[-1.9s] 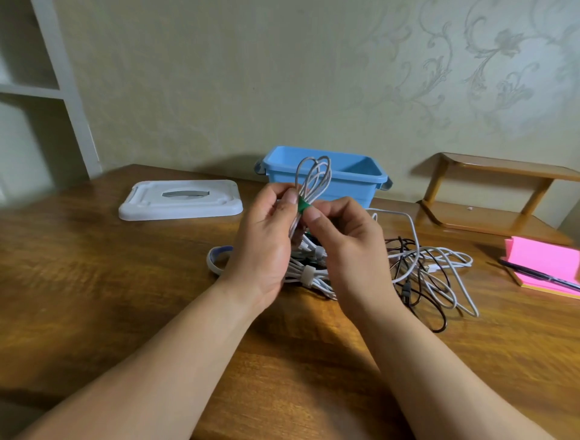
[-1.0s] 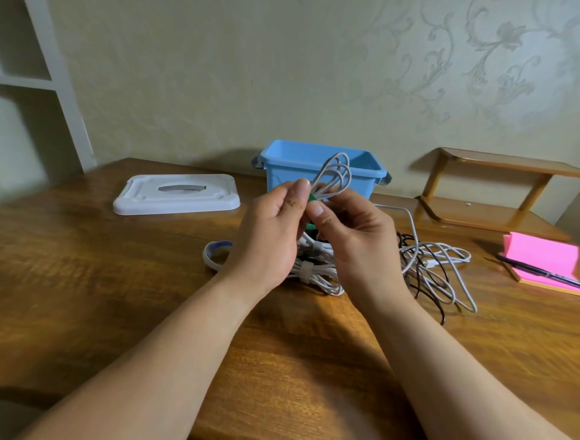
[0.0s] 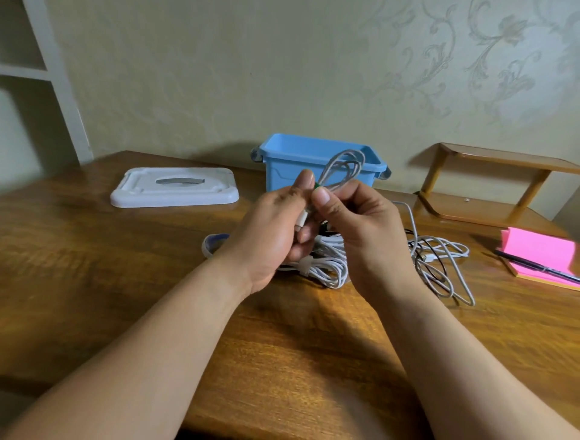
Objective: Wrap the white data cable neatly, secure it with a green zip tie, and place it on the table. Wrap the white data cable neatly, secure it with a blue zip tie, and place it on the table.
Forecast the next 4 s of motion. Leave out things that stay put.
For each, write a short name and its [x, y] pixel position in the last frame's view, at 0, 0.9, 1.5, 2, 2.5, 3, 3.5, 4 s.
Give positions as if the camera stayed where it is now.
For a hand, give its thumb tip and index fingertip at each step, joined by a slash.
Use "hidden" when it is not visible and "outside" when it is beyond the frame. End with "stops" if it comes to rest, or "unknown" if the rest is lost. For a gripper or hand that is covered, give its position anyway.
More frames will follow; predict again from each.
white cable bundle with green tie: [321, 189] [294, 218] [429, 230] stops
long white data cable: [435, 256] [435, 256] [443, 264] [499, 273] [459, 271] [496, 245] [423, 242] [481, 271]
left hand: [307, 174]/[336, 202] [256, 166]/[271, 199] [351, 206]/[342, 237] [404, 239]/[409, 242] [400, 243]/[391, 245] [435, 134]/[441, 136] [397, 150]/[401, 155] [414, 237]/[417, 210]
right hand: [316, 195]/[320, 209] [309, 215]/[313, 215] [445, 241]/[444, 261] [525, 234]/[522, 254] [446, 221]/[429, 209] [447, 203]/[429, 199] [393, 260]/[391, 241] [443, 230]/[421, 235]

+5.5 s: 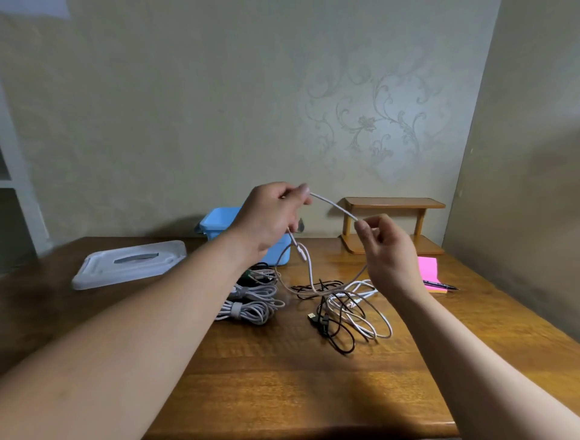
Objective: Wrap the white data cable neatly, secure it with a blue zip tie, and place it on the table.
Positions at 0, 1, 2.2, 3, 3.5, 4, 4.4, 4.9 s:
long white data cable: [340, 277] [302, 275] [253, 317] [246, 330] [214, 284] [246, 265] [236, 267] [218, 262]
left hand: [304, 189]/[306, 205] [258, 181]/[274, 184] [249, 236]/[262, 254] [238, 244]/[254, 251] [196, 210]/[209, 222] [245, 254]/[246, 275] [243, 243]/[263, 253] [230, 232]/[229, 254]
right hand: [359, 223]/[359, 232] [287, 305]/[286, 306] [249, 260]/[248, 226] [238, 270]/[234, 262] [251, 322]/[252, 326] [264, 270]/[275, 271] [244, 272]/[242, 264] [262, 318]/[278, 322]

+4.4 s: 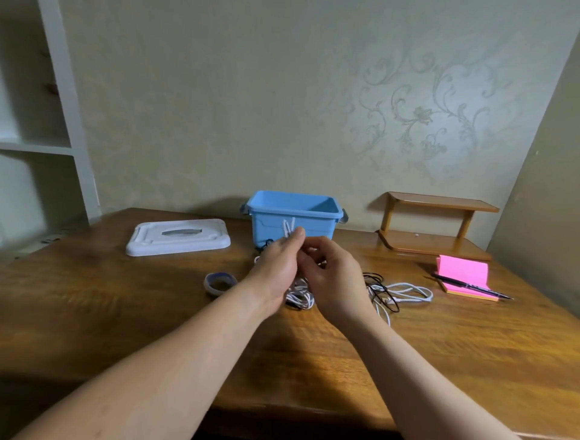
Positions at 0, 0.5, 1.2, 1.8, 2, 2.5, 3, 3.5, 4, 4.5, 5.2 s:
long white data cable: [292, 249] [274, 243] [295, 262] [288, 246] [289, 250] [328, 281] [325, 268] [314, 256] [270, 251] [281, 242] [306, 264]
left hand: [300, 227]/[318, 238] [288, 214]/[286, 236] [313, 248]/[318, 260] [291, 218]/[294, 226] [305, 228]/[300, 235] [348, 272]/[349, 287] [350, 255]/[337, 263] [329, 236]/[332, 245] [284, 224]/[272, 237] [290, 210]/[284, 222] [321, 246]/[330, 253]
right hand: [300, 256]/[298, 247] [314, 302]/[329, 308] [351, 269]/[351, 277] [342, 286]/[340, 272] [353, 289]/[359, 299] [352, 269]/[358, 273] [338, 279]/[346, 271] [345, 290]/[342, 276] [382, 263]/[386, 257] [280, 389]/[291, 369] [335, 246]/[334, 248]

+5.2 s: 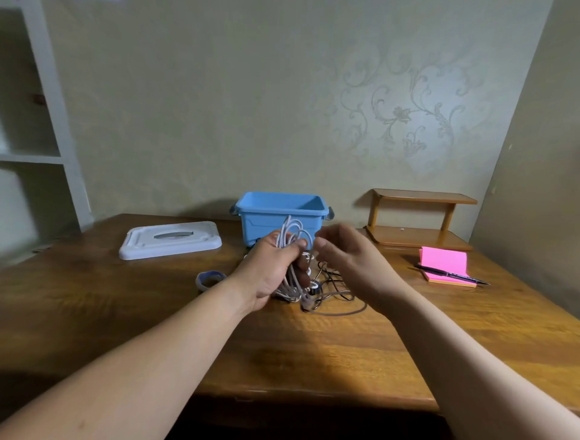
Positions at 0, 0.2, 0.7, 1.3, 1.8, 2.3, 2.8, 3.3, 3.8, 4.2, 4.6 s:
long white data cable: [291, 258] [280, 256] [289, 258] [287, 269] [292, 280] [278, 266] [275, 241] [254, 230] [293, 240] [309, 249] [322, 262]
left hand: [305, 240]/[312, 246] [291, 236]/[289, 244] [295, 238]/[296, 245] [301, 235]/[301, 254] [305, 232]/[314, 264] [265, 233]/[278, 246] [281, 205]/[291, 223] [266, 201]/[265, 220] [312, 234]/[308, 239] [329, 245]/[326, 253] [337, 261]/[332, 266]
right hand: [317, 240]/[317, 241] [305, 293]/[312, 279] [313, 300]/[304, 296] [314, 265]/[330, 304] [319, 252]/[313, 277] [304, 286]/[303, 278] [281, 255]/[289, 266] [304, 260]/[305, 263] [327, 221]/[329, 229] [321, 216]/[320, 207] [330, 210]/[323, 225]

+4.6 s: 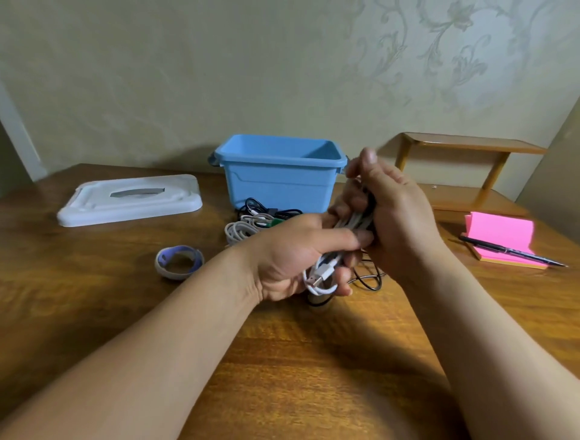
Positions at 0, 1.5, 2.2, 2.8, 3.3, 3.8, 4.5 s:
long white data cable: [343, 240] [126, 209] [141, 229] [158, 232] [168, 232] [165, 218] [294, 162]
blue cable tie: [180, 256] [180, 256] [177, 237] [212, 219] [277, 187] [288, 196] [302, 208]
white cable tie: [178, 268] [178, 268] [173, 249] [177, 248] [196, 268] [180, 246] [180, 246]
left hand: [367, 240]/[359, 249] [143, 209]/[146, 227] [144, 241]/[150, 256] [159, 241]/[156, 251] [162, 238]/[158, 241] [174, 226]/[175, 232] [309, 167]/[315, 173]
right hand: [359, 155]/[346, 181] [204, 195]/[206, 199] [189, 220]/[194, 229] [227, 202]/[221, 212] [285, 172]/[281, 180] [276, 212]/[266, 222] [317, 173]/[293, 191]

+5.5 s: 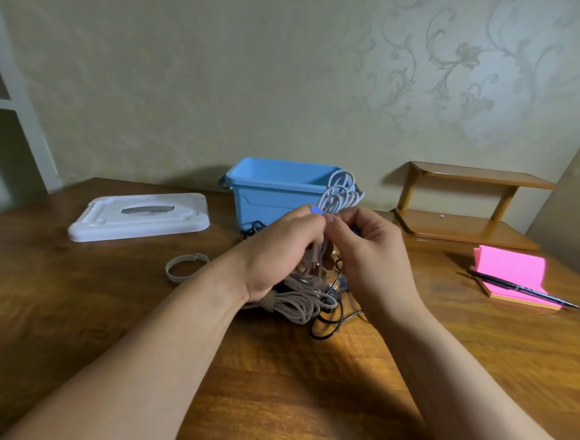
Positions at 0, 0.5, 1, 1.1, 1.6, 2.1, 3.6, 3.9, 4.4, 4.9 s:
long white data cable: [330, 213] [327, 208] [330, 217] [329, 218] [329, 208] [339, 207] [337, 207] [344, 198] [335, 201] [333, 211]
blue cable tie: [317, 211] [324, 214] [327, 219] [326, 220] [321, 211] [326, 216] [336, 207] stops
left hand: [321, 240]/[320, 251] [309, 198]/[313, 226] [317, 197]/[334, 178] [315, 198]/[334, 179] [313, 194]/[320, 209] [328, 221]/[322, 222] [324, 199]/[341, 228] [332, 199]/[329, 226] [321, 194]/[333, 229] [326, 192]/[344, 243]
right hand: [328, 217]/[326, 236] [334, 219]/[341, 237] [331, 234]/[315, 231] [331, 235]/[316, 231] [332, 219]/[339, 227] [338, 221]/[341, 233] [346, 213]/[326, 216] [346, 211]/[332, 216] [339, 212]/[328, 222] [339, 209]/[340, 242]

